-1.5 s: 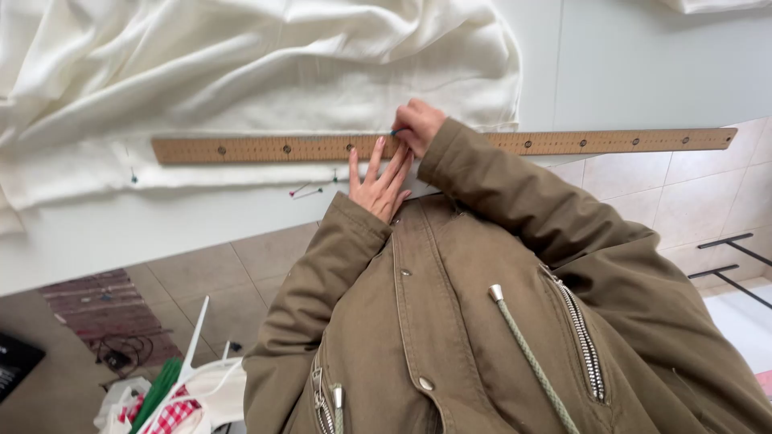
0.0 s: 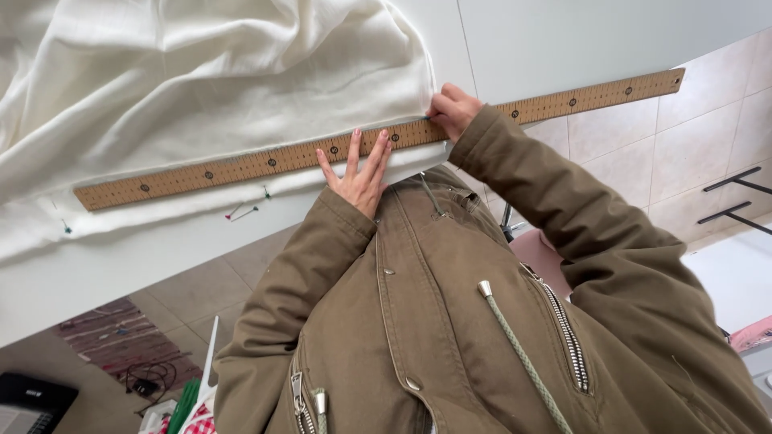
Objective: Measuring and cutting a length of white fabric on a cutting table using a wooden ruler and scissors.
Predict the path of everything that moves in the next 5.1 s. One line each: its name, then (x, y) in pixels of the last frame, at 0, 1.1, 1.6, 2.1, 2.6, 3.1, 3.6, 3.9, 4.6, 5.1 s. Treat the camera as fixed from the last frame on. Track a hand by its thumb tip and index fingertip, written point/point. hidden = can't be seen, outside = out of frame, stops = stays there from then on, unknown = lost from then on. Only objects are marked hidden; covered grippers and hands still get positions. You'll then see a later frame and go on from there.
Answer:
long wooden ruler: (386, 139) (309, 95) (364, 104) (507, 128) stops
blue tailor's chalk: (427, 117) (516, 49) stops
white hemmed fabric: (217, 102) (217, 102) (217, 102) (217, 102) (217, 102) (217, 102) (175, 85) (176, 89) (155, 74) (175, 82)
red-headed pin: (233, 213) (233, 213) (233, 213) (227, 210) (221, 205) (215, 201) hidden hidden hidden hidden
left hand: (387, 183)/(390, 140) (354, 147)/(358, 127) (294, 192)/(281, 186) (264, 199)/(255, 198) (250, 198)/(241, 196) (209, 200)/(162, 184) (177, 212)/(129, 192) outside outside outside
right hand: (435, 115)/(435, 112) (510, 92)/(508, 60) unknown

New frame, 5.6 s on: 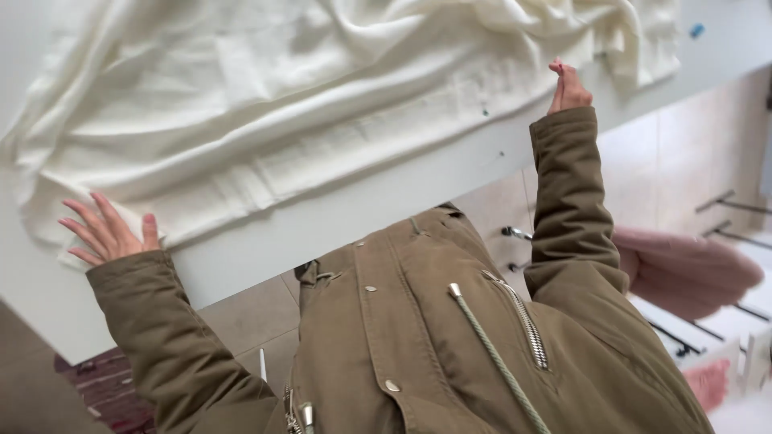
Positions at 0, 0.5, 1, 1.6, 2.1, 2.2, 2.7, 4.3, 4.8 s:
white hemmed fabric: (314, 102) (274, 83) (274, 83) (359, 63) (366, 58) (336, 58) (380, 83) outside outside
green-headed pin: (497, 157) (494, 153) (488, 152) hidden hidden hidden hidden outside outside
left hand: (144, 219)/(79, 197) (224, 185)/(166, 146) (444, 148)/(441, 94) (446, 148)/(445, 111) (412, 119)/(401, 96) (385, 116)/(374, 88) (347, 35)/outside outside (607, 139)/(626, 126)
right hand: (560, 72)/(552, 60) (495, 153)/(499, 143) (500, 154)/(498, 154) (627, 62)/(625, 74) (631, 59)/(627, 72) (643, 36)/(634, 64) outside outside (609, 162)/(591, 158)

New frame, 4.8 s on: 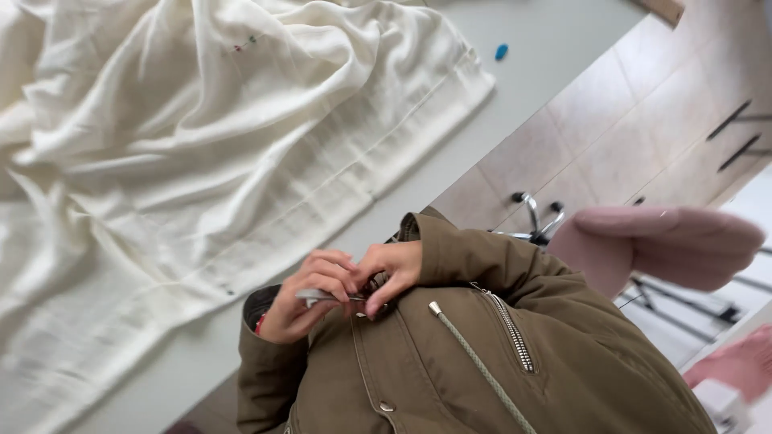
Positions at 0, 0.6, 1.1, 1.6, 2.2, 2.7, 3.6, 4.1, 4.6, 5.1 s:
metal scissors: (335, 298) (512, 62) (481, 72) (495, 56) (486, 79) (373, 105) (346, 141) (349, 154) (244, 247) (271, 218)
green-headed pin: (363, 210) (363, 210) (363, 210) (363, 210) (363, 210) (373, 191) (303, 128) (252, 83) stops
teal-headed pin: (228, 291) (228, 291) (228, 291) (228, 291) (228, 291) (228, 291) (228, 291) (228, 291) (239, 280) (264, 253)
left hand: (339, 293)/(338, 288) (478, 172)/(463, 130) (417, 184)/(389, 156) (465, 149)/(448, 111) (485, 112)/(485, 71) (392, 191)/(380, 194) (375, 209)/(374, 217) (270, 225)/(259, 226) (247, 281)/(243, 290) (266, 256)/(262, 264)
right hand: (366, 303)/(352, 299) (502, 71)/(506, 68) (471, 82)/(458, 62) (485, 75)/(492, 68) (493, 86)/(499, 82) (386, 109)/(386, 91) (350, 152)/(357, 147) (354, 163)/(362, 165) (257, 249)/(230, 245) (263, 244)/(267, 243)

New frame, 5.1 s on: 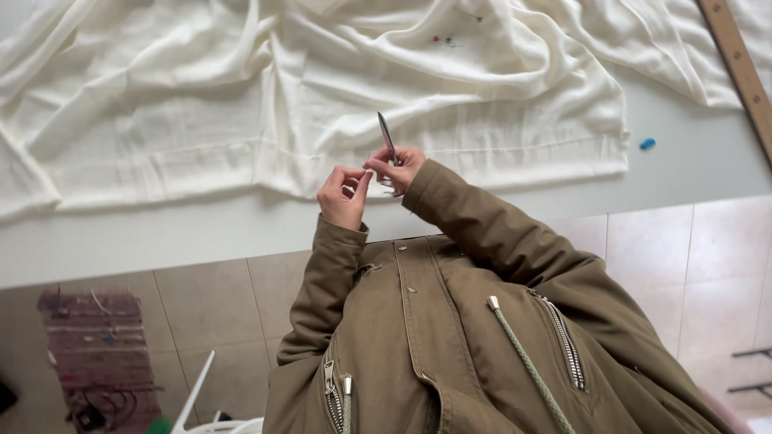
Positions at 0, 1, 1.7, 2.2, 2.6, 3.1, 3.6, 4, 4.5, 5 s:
white hemmed fabric: (314, 96) (323, 111) (491, 129) (491, 129) (491, 129) (491, 129) (570, 141) (575, 145) (588, 145) (590, 143)
metal scissors: (390, 147) (565, 173) (658, 156) (638, 144) (635, 132) (636, 114) (626, 115) (675, 137) (668, 142) (666, 140)
teal-headed pin: (365, 170) (438, 37) (438, 37) hidden hidden hidden hidden hidden hidden hidden
left hand: (369, 172)/(361, 176) (164, 178)/(124, 161) (298, 190)/(271, 167) (595, 189)/(588, 152) (605, 191)/(601, 152) (601, 191)/(591, 185) (625, 159)/(625, 142) (625, 152)/(630, 141) (631, 151)/(632, 142) (633, 147)/(635, 139)
right hand: (370, 163)/(369, 165) (562, 174)/(565, 160) (651, 163)/(646, 164) (662, 160)/(634, 139) (640, 155)/(626, 143) (634, 136)/(638, 120) (630, 140)/(633, 129) (690, 159)/(685, 147) (689, 166)/(685, 148) (686, 166)/(694, 145)

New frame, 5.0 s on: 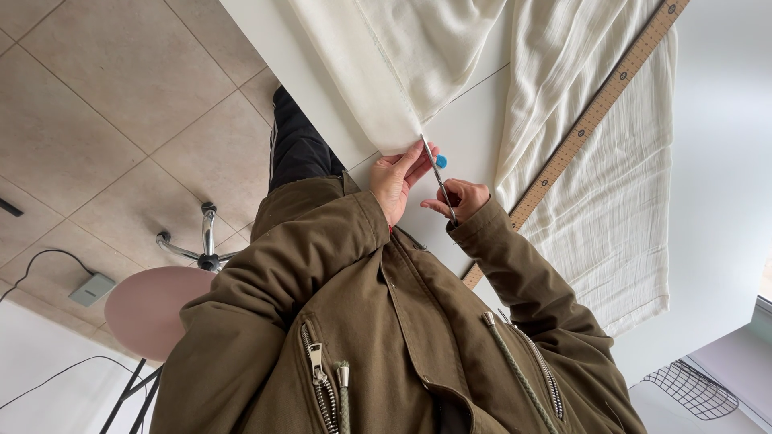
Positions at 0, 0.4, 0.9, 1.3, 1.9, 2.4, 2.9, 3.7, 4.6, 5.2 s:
white hemmed fabric: (396, 63) (397, 58) (395, 54) (394, 54) (394, 54) (394, 50) (393, 49) (389, 47) (391, 46) (394, 42)
metal scissors: (439, 177) (436, 169) (438, 172) (437, 173) (437, 163) (434, 154) (428, 141) (424, 128) (414, 100) (410, 86)
right hand: (423, 210)/(445, 204) (420, 202)/(441, 196) (423, 204)/(437, 205) (425, 205)/(434, 207) (422, 197)/(446, 195) (419, 185)/(432, 179) (412, 172)/(423, 164) (406, 159)/(419, 159) (395, 137)/(419, 136) (391, 123)/(419, 124)

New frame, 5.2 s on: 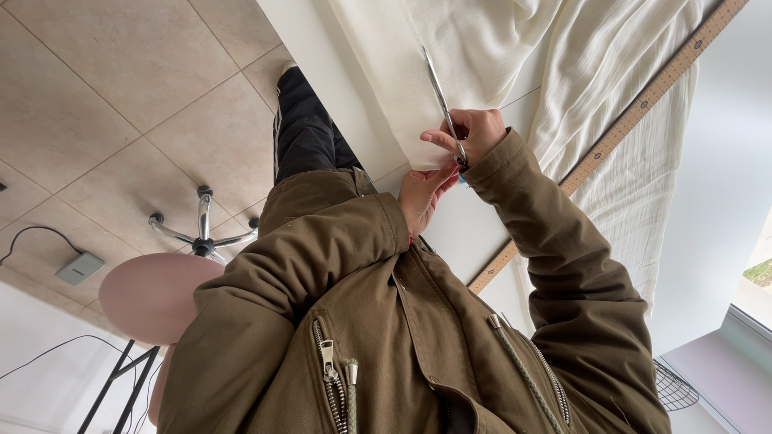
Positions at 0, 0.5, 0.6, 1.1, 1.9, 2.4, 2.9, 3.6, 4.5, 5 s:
white hemmed fabric: (437, 66) (438, 62) (437, 62) (439, 60) (432, 56) (433, 41) (420, 13) (420, 13) outside hidden
metal scissors: (444, 106) (439, 92) (440, 92) (437, 86) (483, 58) (442, 90) (519, 150) (411, 32) hidden outside
left hand: (451, 163)/(456, 159) (452, 164)/(457, 157) (452, 164)/(457, 157) (452, 164)/(457, 160) (451, 159)/(459, 153) (435, 156)/(442, 159) (441, 170)/(453, 171) outside unknown
right hand: (423, 142)/(448, 143) (416, 128)/(442, 131) (417, 126)/(443, 132) (416, 117)/(439, 122) (450, 93)/(469, 96) (438, 118)/(454, 108) (507, 147)/(519, 152) (373, 53)/(398, 46) unknown

